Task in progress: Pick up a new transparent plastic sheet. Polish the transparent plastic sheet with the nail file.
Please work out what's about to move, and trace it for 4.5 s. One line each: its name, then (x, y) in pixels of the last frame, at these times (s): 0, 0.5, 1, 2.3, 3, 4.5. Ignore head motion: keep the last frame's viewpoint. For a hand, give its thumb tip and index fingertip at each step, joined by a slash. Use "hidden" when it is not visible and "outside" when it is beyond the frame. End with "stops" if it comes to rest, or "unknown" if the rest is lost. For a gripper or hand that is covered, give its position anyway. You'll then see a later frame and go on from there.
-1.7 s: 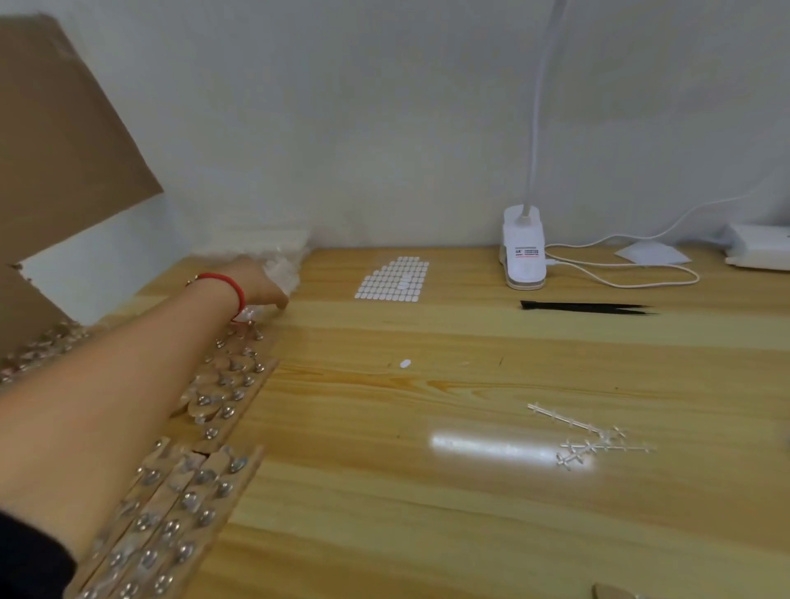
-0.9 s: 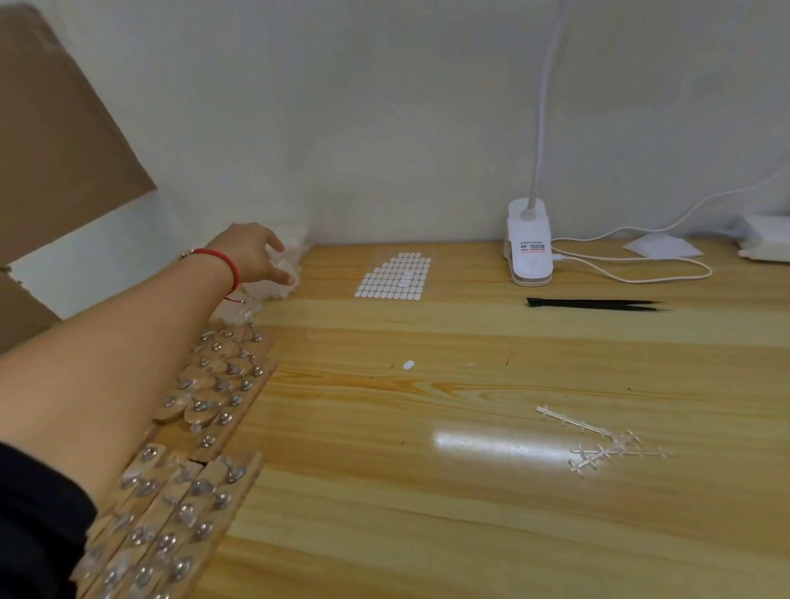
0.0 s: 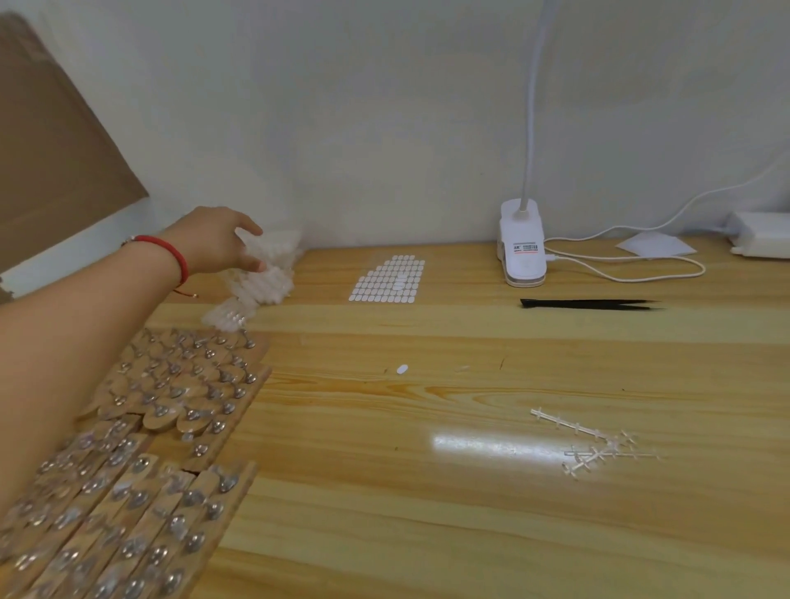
pink and purple nail buffer: hidden hidden hidden outside outside (597, 463)
clear plastic sprue of nail tips: hidden hidden (751, 452) (689, 554) (682, 566) outside
clear plastic nail tip: hidden hidden hidden hidden (614, 476) (567, 440)

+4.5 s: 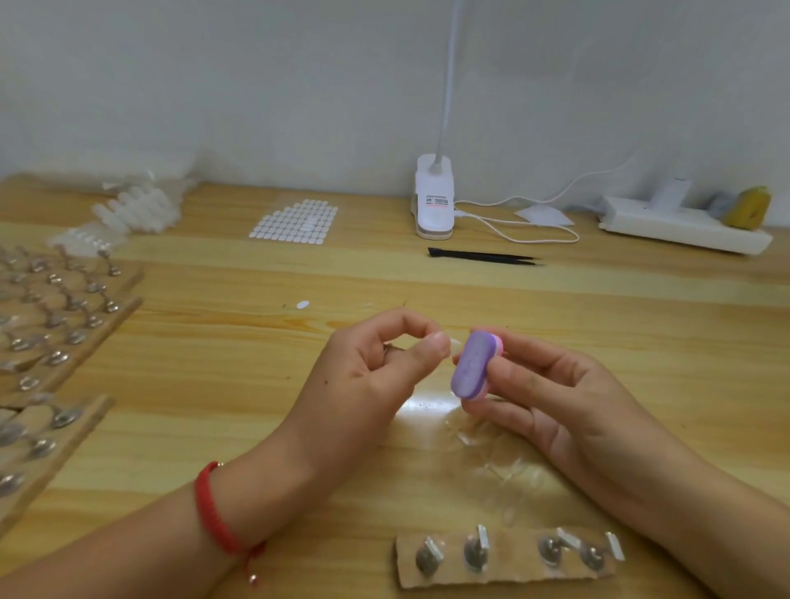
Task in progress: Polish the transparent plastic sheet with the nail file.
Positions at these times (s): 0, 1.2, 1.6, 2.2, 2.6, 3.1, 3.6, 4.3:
pink and purple nail buffer: (476, 364) (469, 367) (477, 358) (485, 416) stops
clear plastic nail tip: (453, 345) (454, 351) (462, 356) (442, 331) (398, 312) (388, 300) (391, 300) (394, 304)
left hand: (445, 336)/(447, 356) (451, 342)/(445, 366) (457, 345)/(456, 370) (438, 327)/(432, 354) (390, 298)/(394, 326) (384, 290)/(386, 319) (386, 291)/(387, 321) (393, 294)/(387, 323)
right hand: (498, 373)/(462, 340) (488, 370)/(453, 344) (494, 362)/(460, 342) (467, 434)/(464, 412) (350, 257)/(347, 232) (314, 256)/(345, 235) (273, 247)/(286, 210) (267, 243)/(273, 219)

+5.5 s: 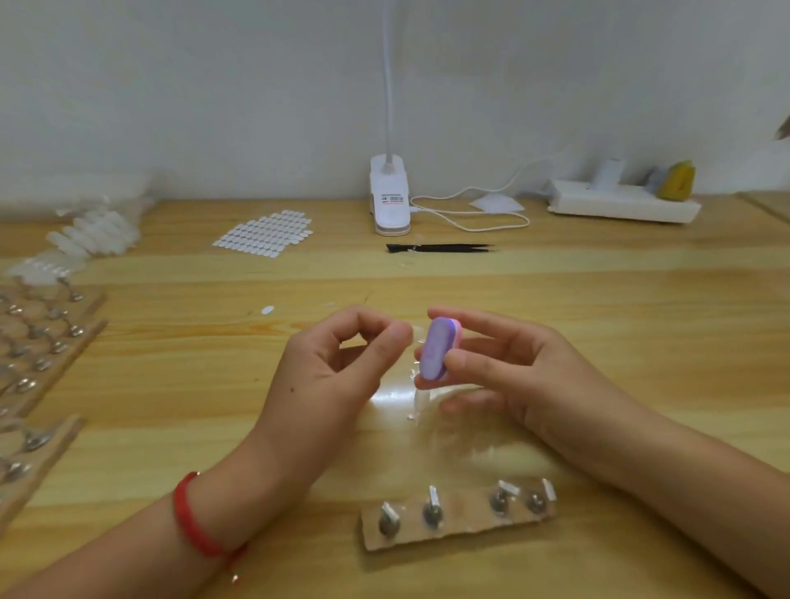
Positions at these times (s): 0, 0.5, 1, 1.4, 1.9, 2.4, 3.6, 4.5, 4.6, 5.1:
pink and purple nail buffer: (441, 348) (435, 354) (434, 359) (441, 348) (439, 354) (431, 360) (431, 362) (433, 363) (439, 352) (435, 371)
clear plastic nail tip: (416, 333) (424, 346) (421, 343) (422, 347) (413, 340) (410, 340) (418, 346) (418, 355) stops
left hand: (420, 326)/(408, 351) (422, 339)/(429, 357) (419, 335)/(426, 352) (419, 339)/(424, 363) (414, 339)/(412, 365) (425, 333)/(408, 355) (426, 341)/(411, 363) (416, 351)/(403, 383) (417, 351)/(405, 385) (427, 355)/(417, 379)
right hand: (447, 362)/(420, 315) (446, 363)/(418, 318) (435, 375)/(419, 323) (436, 365)/(426, 313) (442, 360)/(423, 321) (433, 363)/(419, 329) (445, 365)/(422, 336) (433, 367)/(424, 335) (439, 364)/(430, 333) (448, 368)/(421, 340)

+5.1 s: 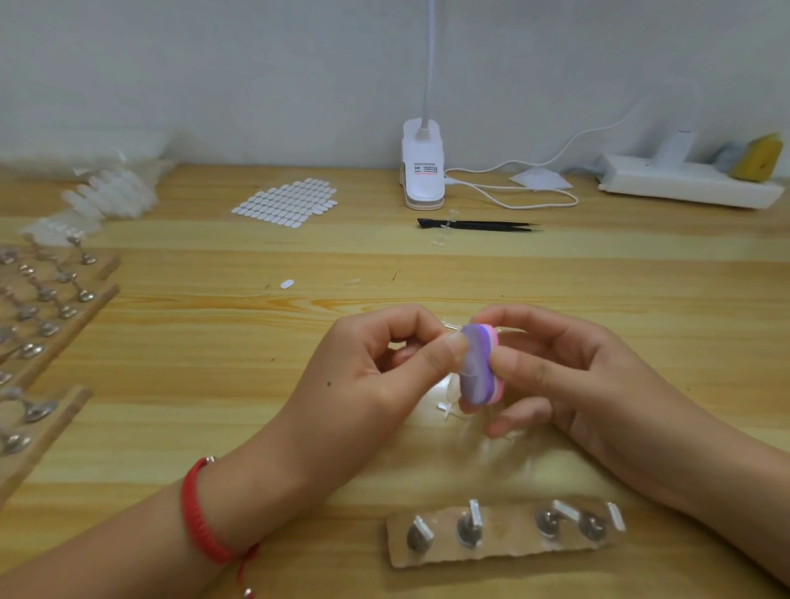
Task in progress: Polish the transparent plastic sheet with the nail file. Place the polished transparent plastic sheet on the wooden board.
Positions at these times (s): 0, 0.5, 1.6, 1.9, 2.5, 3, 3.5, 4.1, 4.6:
pink and purple nail buffer: (480, 364) (481, 367) (569, 355) (573, 409) (580, 381) (579, 382) (577, 384) (577, 388) (562, 370)
clear plastic nail tip: (468, 346) (465, 343) (497, 345) (459, 363) (431, 518) (425, 524) (425, 518) (422, 513) (419, 515)
left hand: (476, 346)/(457, 372) (471, 343)/(456, 378) (528, 388)/(513, 345) (485, 407)/(466, 360) outside/(445, 542) (475, 596)/(432, 545) (470, 585)/(429, 536) (459, 582)/(415, 537) (420, 425)/(408, 378)
right hand: (501, 363)/(466, 327) (487, 360)/(462, 330) (503, 366)/(524, 385) (500, 385)/(490, 374) (516, 333)/(555, 359) (520, 335)/(550, 361) (518, 338)/(548, 360) (516, 335)/(529, 358) (484, 421)/(519, 398)

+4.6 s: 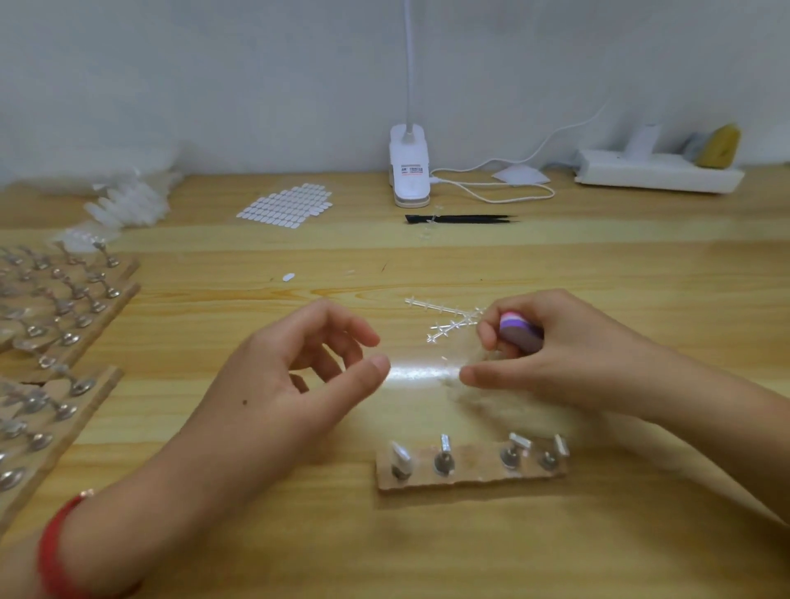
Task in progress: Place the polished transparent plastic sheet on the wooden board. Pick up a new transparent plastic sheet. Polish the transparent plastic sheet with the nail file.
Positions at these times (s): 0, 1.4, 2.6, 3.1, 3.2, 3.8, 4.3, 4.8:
pink and purple nail buffer: (521, 332) (525, 308) (460, 321) stops
clear plastic sprue of nail tips: (475, 387) (475, 355) (452, 384) stops
left hand: (393, 367)/(387, 339) (456, 329)/(429, 354) (441, 304)/(435, 323) (441, 305)/(436, 324) (443, 308)/(437, 327) (452, 318)/(444, 339) (453, 318)/(449, 339) (449, 309)/(446, 328)
right hand: (457, 378)/(487, 359) (459, 343)/(467, 319) (470, 315)/(434, 292) (473, 316)/(433, 294) (470, 319)/(431, 297) (473, 313)/(437, 288) stops

